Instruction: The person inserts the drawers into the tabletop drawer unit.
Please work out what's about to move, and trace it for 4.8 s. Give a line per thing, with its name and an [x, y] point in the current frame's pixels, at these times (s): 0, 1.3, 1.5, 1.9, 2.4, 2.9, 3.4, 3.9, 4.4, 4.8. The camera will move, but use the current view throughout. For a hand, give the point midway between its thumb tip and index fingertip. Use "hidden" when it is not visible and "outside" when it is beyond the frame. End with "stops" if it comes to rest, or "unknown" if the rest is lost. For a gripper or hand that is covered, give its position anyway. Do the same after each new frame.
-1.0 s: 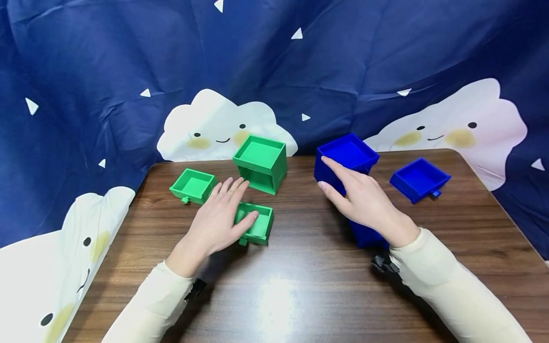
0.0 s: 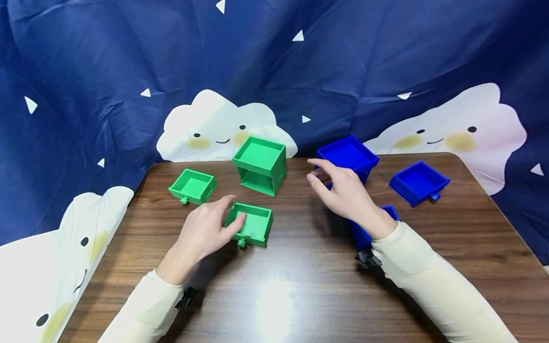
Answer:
left hand: [246, 206] [238, 228] [240, 233] [241, 238] [243, 247] [243, 251] [250, 248] [249, 248] [247, 244] [248, 240]
right hand: [315, 169] [295, 166] [293, 164] [288, 162] [282, 161] [281, 159] stops

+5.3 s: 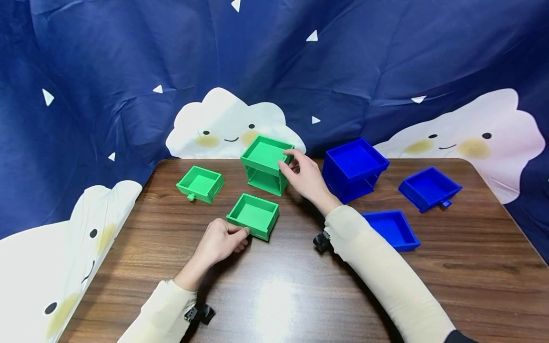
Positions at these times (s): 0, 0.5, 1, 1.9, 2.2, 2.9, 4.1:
green plastic drawer: [253, 215] [254, 209] [254, 199] [255, 196] [256, 195] [256, 192] [258, 189]
left hand: [255, 234] [255, 227] [255, 218] [257, 212] [258, 211] [259, 209] [260, 207]

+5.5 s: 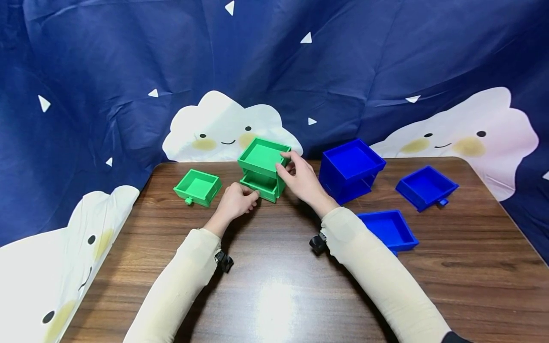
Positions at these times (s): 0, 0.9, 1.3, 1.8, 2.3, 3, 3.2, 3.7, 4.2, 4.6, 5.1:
left hand: [265, 196] [268, 193] [266, 193] [258, 194] [247, 196] [232, 199] [229, 199] [220, 200] [213, 200] [210, 203] [203, 203]

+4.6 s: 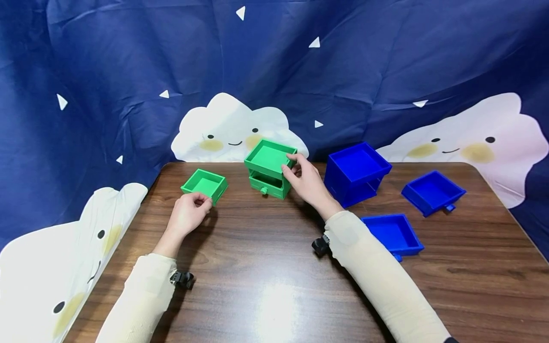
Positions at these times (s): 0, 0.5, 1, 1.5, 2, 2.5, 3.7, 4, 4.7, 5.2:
left hand: [216, 203] [210, 202] [204, 202] [200, 200] [202, 200] [203, 201] stops

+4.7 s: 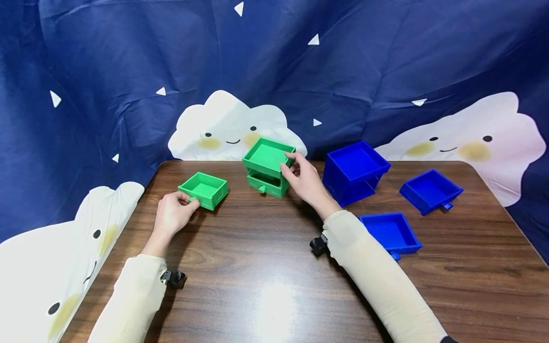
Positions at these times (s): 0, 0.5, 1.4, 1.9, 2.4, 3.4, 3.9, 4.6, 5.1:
green plastic drawer: [204, 190] [207, 191] [212, 192] [216, 191] [222, 190] [231, 190] [236, 190] [243, 189] [249, 189]
left hand: [200, 202] [203, 203] [207, 205] [214, 205] [219, 205] [229, 205] [234, 206] [242, 205] [246, 204]

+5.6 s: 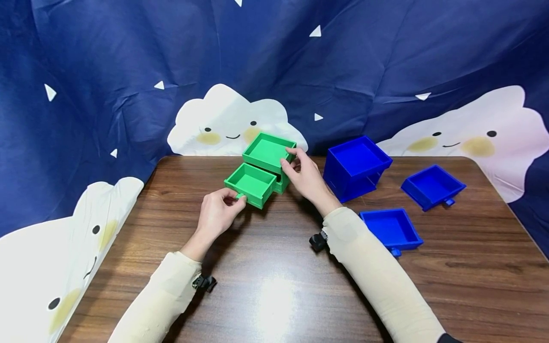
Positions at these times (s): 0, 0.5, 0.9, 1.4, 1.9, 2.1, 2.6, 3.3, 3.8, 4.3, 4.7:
green plastic drawer: [250, 184] [253, 183] [254, 182] [256, 180] [257, 179] [258, 178] [260, 177] [262, 176] stops
left hand: [249, 199] [250, 197] [251, 196] [255, 194] [257, 193] [258, 192] [261, 188] [266, 182] [267, 180] stops

